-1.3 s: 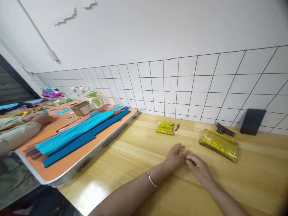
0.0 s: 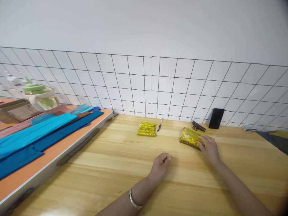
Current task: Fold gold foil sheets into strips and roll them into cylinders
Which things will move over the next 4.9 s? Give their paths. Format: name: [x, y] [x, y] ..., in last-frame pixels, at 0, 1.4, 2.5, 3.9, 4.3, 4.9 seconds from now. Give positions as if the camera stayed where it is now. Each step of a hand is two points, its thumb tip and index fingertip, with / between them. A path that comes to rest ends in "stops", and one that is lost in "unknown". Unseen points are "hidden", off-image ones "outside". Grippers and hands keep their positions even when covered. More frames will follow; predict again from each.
right hand: [199, 142]/[198, 138] [198, 142]/[197, 143] [200, 143]/[198, 144] [202, 142]/[200, 143] [201, 142]/[200, 143] [198, 145]/[197, 145]

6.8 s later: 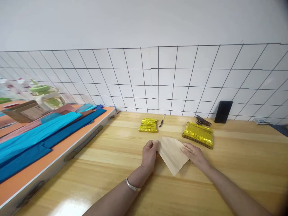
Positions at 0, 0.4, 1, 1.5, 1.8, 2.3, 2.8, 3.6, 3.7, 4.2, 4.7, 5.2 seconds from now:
gold foil sheet with tan paper backing: [174, 154] [173, 166] [174, 167] [175, 163] [174, 166] [170, 166] stops
left hand: [158, 142]/[158, 145] [162, 146]/[164, 145] [177, 172]/[179, 157] [176, 170]/[176, 152] [173, 168]/[173, 152] [171, 173]/[168, 155] [168, 174]/[166, 154] stops
right hand: [183, 150]/[180, 146] [181, 156]/[177, 151] [172, 163]/[169, 153] [165, 153]/[166, 145] [168, 157]/[170, 148] [172, 165]/[174, 151] [171, 166]/[173, 151] unknown

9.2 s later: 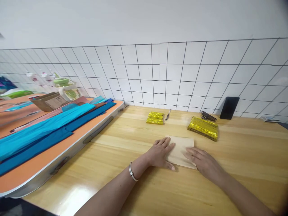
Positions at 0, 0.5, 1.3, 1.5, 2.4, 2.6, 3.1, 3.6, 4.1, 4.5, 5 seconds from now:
left hand: [173, 171]/[175, 144] [177, 168]/[174, 143] [169, 149]/[170, 151] [171, 152]/[169, 153] [166, 150]/[164, 148] [168, 148]/[165, 146] [195, 186]/[189, 161] [194, 185]/[187, 159] [194, 185]/[187, 159] [190, 174]/[184, 157] [190, 177]/[183, 155]
right hand: [198, 159]/[186, 154] [194, 166]/[184, 162] [197, 153]/[193, 152] [196, 154]/[193, 153] [192, 152]/[198, 160] [192, 152]/[196, 158] [192, 152]/[196, 157] [193, 152]/[195, 157] [192, 152]/[196, 157] [193, 151]/[198, 156] [195, 150]/[197, 155]

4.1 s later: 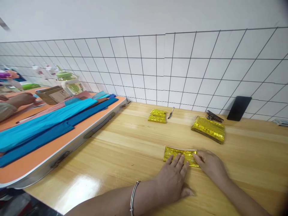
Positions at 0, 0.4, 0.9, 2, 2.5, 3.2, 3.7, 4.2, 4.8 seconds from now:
left hand: [196, 194]/[189, 163] [193, 181]/[187, 160] [192, 184]/[185, 158] [189, 186]/[184, 156] [190, 186]/[182, 155] [190, 186]/[182, 155] [191, 185]/[182, 156] [187, 190]/[180, 156] unknown
right hand: [196, 155]/[199, 161] [196, 154]/[202, 160] [199, 153]/[201, 159] [187, 176]/[184, 155] [195, 160]/[195, 144] [195, 160]/[196, 142] [186, 179]/[182, 157] stops

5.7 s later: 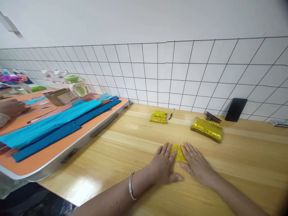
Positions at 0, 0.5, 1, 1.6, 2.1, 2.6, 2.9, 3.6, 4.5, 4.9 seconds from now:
left hand: [182, 181]/[177, 151] [179, 186]/[178, 155] [180, 191]/[182, 159] [170, 174]/[173, 162] [176, 174]/[179, 161] [173, 172]/[177, 161] [169, 167]/[175, 161] [160, 164]/[168, 163] [157, 162]/[165, 162] [169, 159]/[165, 161]

